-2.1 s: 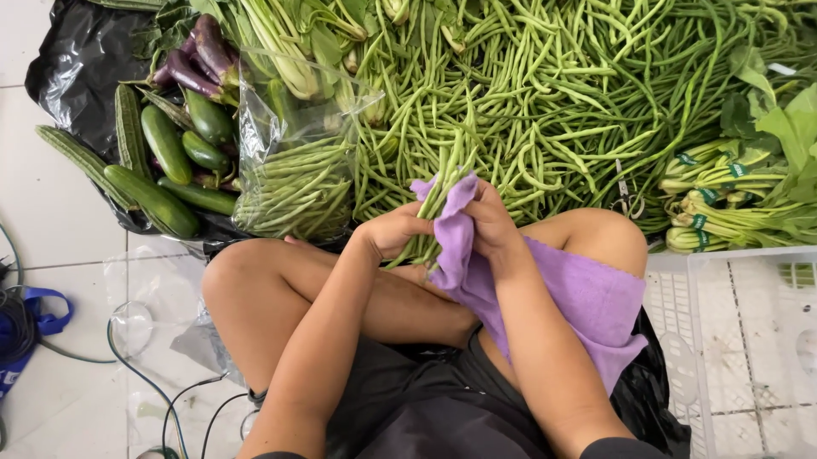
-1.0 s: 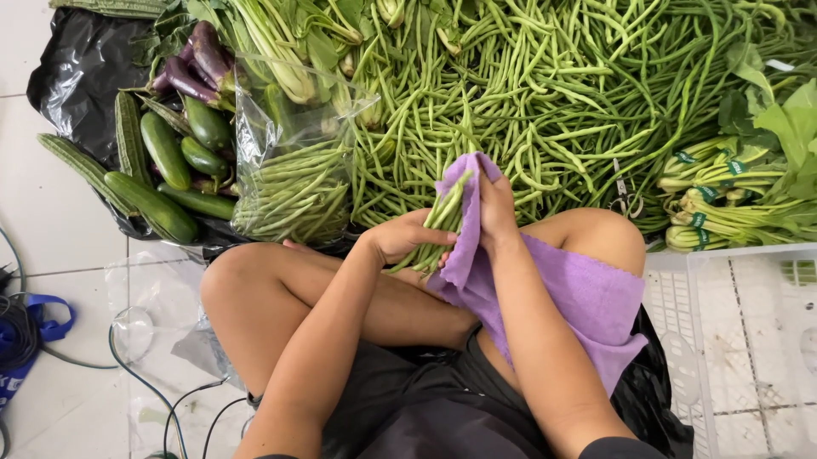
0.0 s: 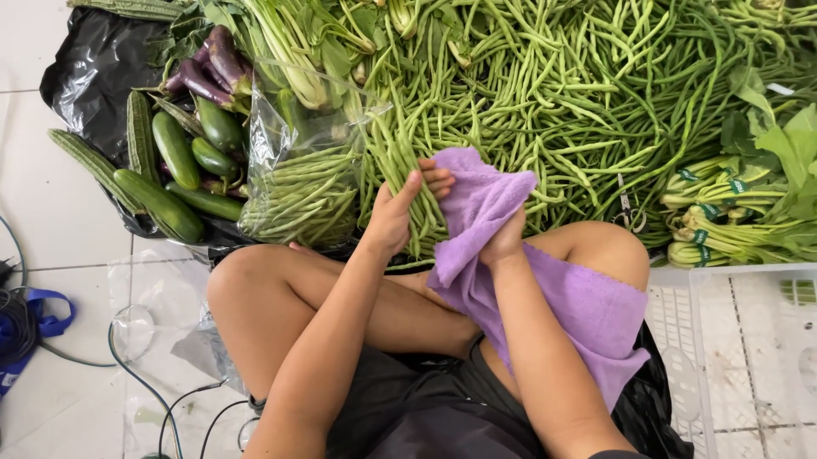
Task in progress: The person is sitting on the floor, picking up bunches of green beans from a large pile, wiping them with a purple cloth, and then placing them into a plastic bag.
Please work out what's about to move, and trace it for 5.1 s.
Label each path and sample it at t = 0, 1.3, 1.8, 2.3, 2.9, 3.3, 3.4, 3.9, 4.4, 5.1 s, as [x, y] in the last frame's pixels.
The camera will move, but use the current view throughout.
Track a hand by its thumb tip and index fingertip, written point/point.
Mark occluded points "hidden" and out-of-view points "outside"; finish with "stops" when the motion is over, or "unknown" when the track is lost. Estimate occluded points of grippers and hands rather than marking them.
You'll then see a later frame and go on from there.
bunch of green beans: [411, 189] [412, 180] [420, 176] [412, 172] [369, 178] [415, 189] [408, 181] [438, 193] [399, 181] [439, 201]
purple cloth: [530, 278] [533, 294] [534, 295] [534, 297] [521, 299] [526, 283] [529, 283] [528, 286] [528, 283] [532, 276]
left hand: [416, 172]/[431, 167] [435, 191]/[451, 173] [447, 198]/[452, 189] [437, 190]/[439, 187] [378, 157]/[379, 156] [426, 184]/[429, 158] [429, 187]/[431, 162] [440, 213]/[449, 187] [418, 184]/[421, 171] [460, 227]/[458, 210]
right hand: [484, 184]/[460, 174] [434, 214]/[429, 203] [428, 219]/[421, 198] [420, 233]/[418, 212] [459, 239]/[450, 224] [477, 209]/[468, 179] [445, 220]/[437, 192] [456, 191]/[469, 174] [506, 174]/[487, 170] [554, 168]/[524, 152]

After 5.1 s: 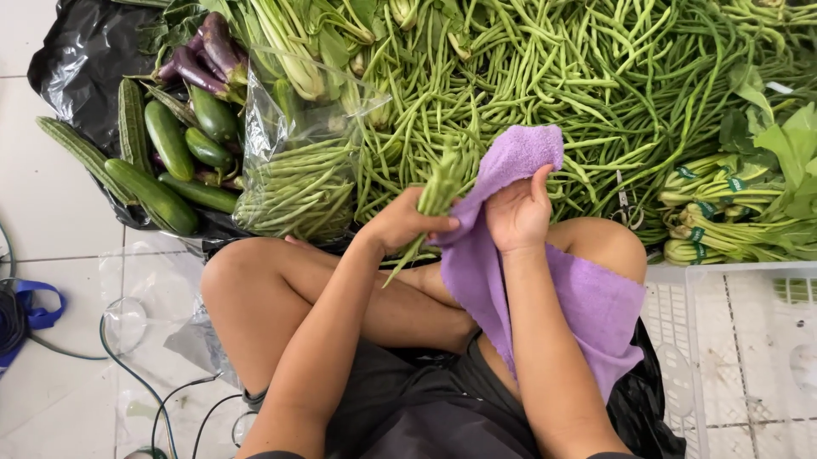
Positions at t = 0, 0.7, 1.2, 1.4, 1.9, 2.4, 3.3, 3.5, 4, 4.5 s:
bunch of green beans: [438, 198] [399, 180] [408, 188] [397, 161] [429, 174] [418, 179] [435, 198] [428, 197] [425, 194] [434, 206]
purple cloth: [530, 274] [536, 259] [533, 281] [536, 283] [533, 283] [536, 285] [534, 277] [535, 276] [537, 292] [536, 286]
left hand: [458, 224]/[457, 207] [400, 154]/[414, 162] [393, 155]/[410, 172] [398, 158]/[413, 169] [439, 175]/[433, 178] [439, 203]/[439, 182] [449, 216]/[461, 189] [444, 207]/[453, 177] [446, 208]/[442, 197] [448, 221]/[450, 213]
right hand: [553, 166]/[524, 149] [581, 179]/[556, 158] [447, 196]/[437, 201] [422, 214]/[413, 202] [459, 189]/[447, 183] [431, 209]/[421, 193] [527, 165]/[498, 151] [543, 169]/[520, 149] [444, 190]/[456, 172] [435, 205]/[440, 191]

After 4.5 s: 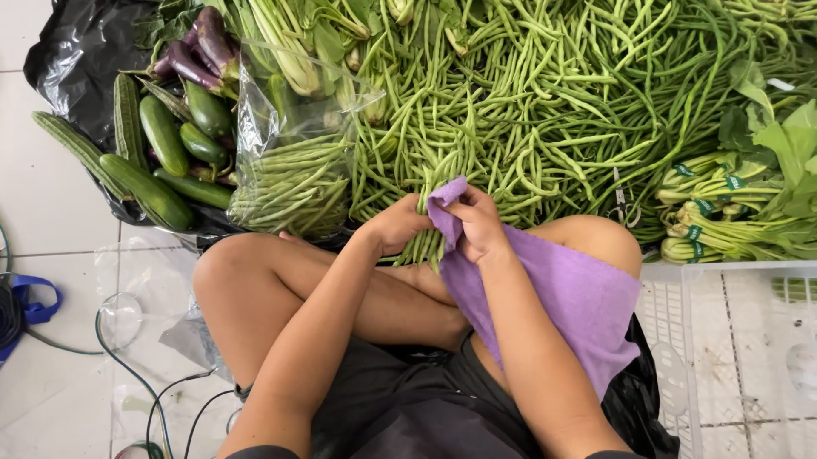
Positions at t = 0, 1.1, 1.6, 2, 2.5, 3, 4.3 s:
bunch of green beans: [434, 201] [439, 220] [443, 205] [377, 153] [368, 158] [368, 162] [400, 182]
purple cloth: [536, 283] [537, 287] [532, 276] [536, 276] [533, 280] [524, 309] [518, 309]
left hand: [448, 217]/[450, 209] [446, 237]/[456, 234] [452, 224]/[455, 226] [393, 158]/[404, 150] [382, 157]/[396, 161] [402, 166]/[392, 173] [438, 183]/[424, 186]
right hand: [435, 201]/[440, 186] [471, 179]/[471, 175] [527, 159]/[476, 167] [409, 233]/[406, 208] [426, 239]/[407, 216] [425, 341]/[415, 346] [426, 183]/[419, 170]

